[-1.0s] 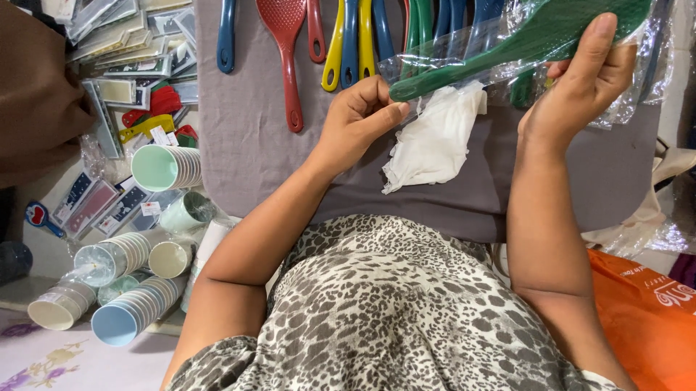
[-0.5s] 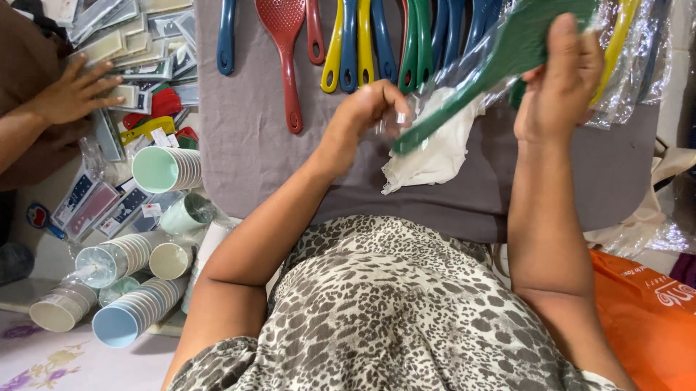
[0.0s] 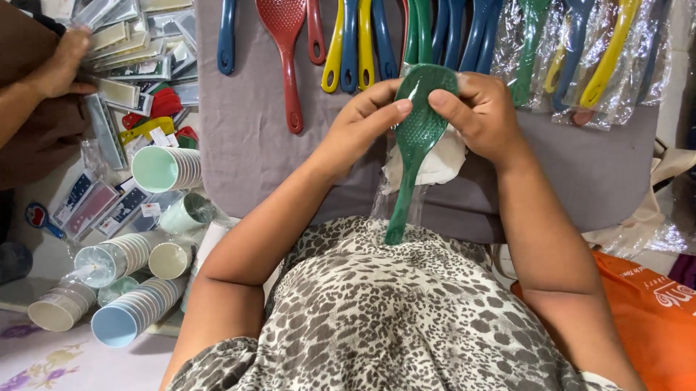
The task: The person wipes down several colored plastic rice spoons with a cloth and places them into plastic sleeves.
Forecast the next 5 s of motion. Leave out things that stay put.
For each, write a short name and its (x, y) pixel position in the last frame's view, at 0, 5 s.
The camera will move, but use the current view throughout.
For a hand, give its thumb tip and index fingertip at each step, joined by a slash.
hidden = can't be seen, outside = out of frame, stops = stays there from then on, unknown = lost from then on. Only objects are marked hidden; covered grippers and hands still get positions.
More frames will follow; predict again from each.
green rice spoon in clear plastic sleeve: (416, 141) (565, 28)
left hand: (404, 109)/(421, 87) (378, 87)/(396, 87)

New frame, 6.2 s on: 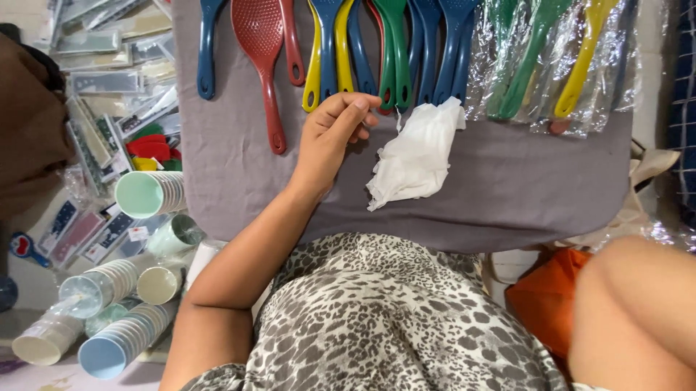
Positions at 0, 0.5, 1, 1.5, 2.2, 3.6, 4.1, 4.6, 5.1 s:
white wiping cloth: (416, 154) (416, 154) (416, 154) (416, 154) (416, 154) (420, 83) (414, 84) (417, 83) (439, 77)
blue plastic rice spoon: (454, 38) (454, 38) (454, 38) (454, 38) (451, 45) (398, 118) (397, 121) (402, 124) (409, 126)
left hand: (361, 101)/(377, 100) (355, 90)/(371, 88) (360, 98)/(375, 99) (367, 107)/(381, 104) (367, 106)/(382, 101) (388, 129)/(411, 102) (390, 134)/(410, 111) (393, 140)/(413, 126) (397, 146)/(419, 132)

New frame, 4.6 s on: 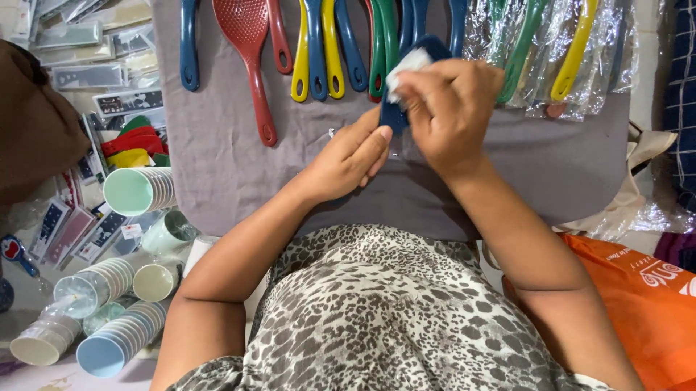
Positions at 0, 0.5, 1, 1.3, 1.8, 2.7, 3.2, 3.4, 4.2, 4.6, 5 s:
white wiping cloth: (407, 72) (429, 65) (428, 75) (423, 80) (419, 82) (417, 82) (421, 78) (392, 98) (416, 85) (400, 96) (397, 96)
blue plastic rice spoon: (393, 114) (399, 116) (394, 112) (392, 114) (389, 114) (388, 113) (389, 111) (379, 112) (387, 117) (381, 119) (380, 119)
left hand: (384, 130)/(404, 116) (388, 137)/(410, 122) (383, 135)/(399, 96) (383, 137)/(397, 96) (381, 136)/(395, 95) (382, 135)/(396, 94) (382, 133)/(395, 94) (380, 143)/(384, 92) (382, 159)/(394, 98) (384, 158)/(389, 96) (384, 155)/(389, 94)
right hand: (395, 84)/(402, 76) (415, 70)/(421, 66) (414, 75)/(422, 69) (409, 78)/(422, 72) (402, 84)/(414, 76) (400, 84)/(414, 76) (405, 75)/(418, 71) (383, 103)/(387, 95) (403, 86)/(415, 78) (390, 103)/(396, 93) (391, 100)/(397, 91)

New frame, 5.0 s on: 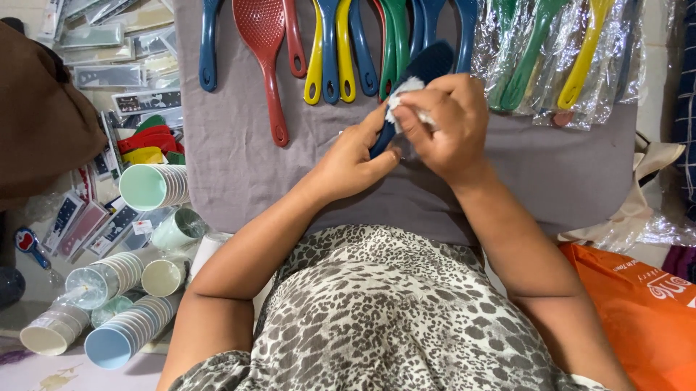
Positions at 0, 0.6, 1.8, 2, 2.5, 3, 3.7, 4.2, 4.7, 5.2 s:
white wiping cloth: (407, 100) (406, 100) (493, 68) (492, 70) (455, 69) (408, 98) (409, 97) (419, 89) (404, 100) (446, 76)
blue plastic rice spoon: (389, 122) (390, 117) (394, 97) (387, 93) (404, 115) (390, 122) (391, 123) (394, 120) (389, 125) (404, 120)
left hand: (393, 157)/(399, 98) (392, 148)/(397, 101) (386, 117)/(392, 67) (383, 111)/(393, 91) (396, 134)/(407, 117) (405, 147)/(403, 111) (406, 147)/(404, 112) (408, 147)/(397, 131) (403, 151)/(401, 119) (405, 153)/(405, 127)
right hand: (401, 104)/(407, 95) (396, 107)/(401, 96) (500, 66)/(501, 58) (503, 69)/(506, 62) (445, 67)/(455, 62) (398, 107)/(404, 96) (398, 107)/(407, 94) (409, 94)/(420, 87) (394, 109)/(401, 98) (436, 71)/(445, 67)

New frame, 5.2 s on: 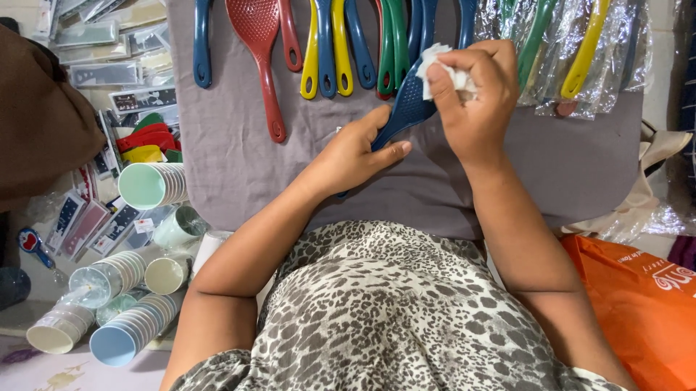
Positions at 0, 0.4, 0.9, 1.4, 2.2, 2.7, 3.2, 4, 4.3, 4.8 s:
white wiping cloth: (443, 71) (421, 85) (421, 84) (421, 84) (420, 85) (420, 86) (444, 70) (419, 82) (436, 75) (400, 95)
blue plastic rice spoon: (401, 116) (396, 118) (396, 117) (396, 117) (396, 118) (396, 119) (406, 123) (395, 118) (403, 120) (380, 113)
left hand: (403, 149)/(403, 123) (403, 146)/(396, 125) (404, 146)/(395, 125) (404, 146)/(394, 129) (404, 146)/(395, 128) (404, 147)/(393, 130) (404, 154)/(401, 142) (402, 146)/(394, 132) (399, 152)/(401, 135) (389, 129)/(392, 123)
right hand: (433, 66)/(442, 61) (410, 91)/(419, 79) (411, 89)/(419, 78) (411, 89)/(420, 78) (409, 90)/(419, 79) (410, 90)/(418, 79) (437, 65)/(447, 63) (411, 86)/(424, 79) (428, 71)/(441, 69) (390, 105)/(398, 94)

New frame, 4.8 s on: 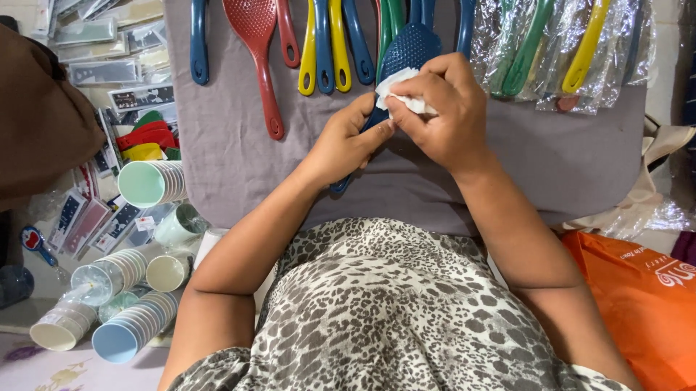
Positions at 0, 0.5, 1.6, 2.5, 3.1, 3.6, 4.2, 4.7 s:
white wiping cloth: (401, 90) (462, 58) (402, 97) (432, 76) (415, 88) (413, 93) (422, 85) (454, 66)
blue plastic rice spoon: (381, 109) (395, 109) (386, 115) (403, 117) (395, 119) (392, 122) (396, 118) (406, 116)
left hand: (389, 125)/(392, 119) (398, 135)/(409, 116) (395, 137)/(398, 112) (402, 150)/(401, 132) (402, 145)/(394, 128) (400, 148)/(395, 133) (402, 148)/(395, 130) (402, 152)/(406, 129)
right hand: (390, 100)/(399, 89) (455, 55)/(465, 50) (389, 106)/(399, 95) (419, 75)/(434, 67) (402, 94)/(414, 83) (400, 101)/(411, 88) (412, 86)/(427, 78) (444, 60)/(457, 57)

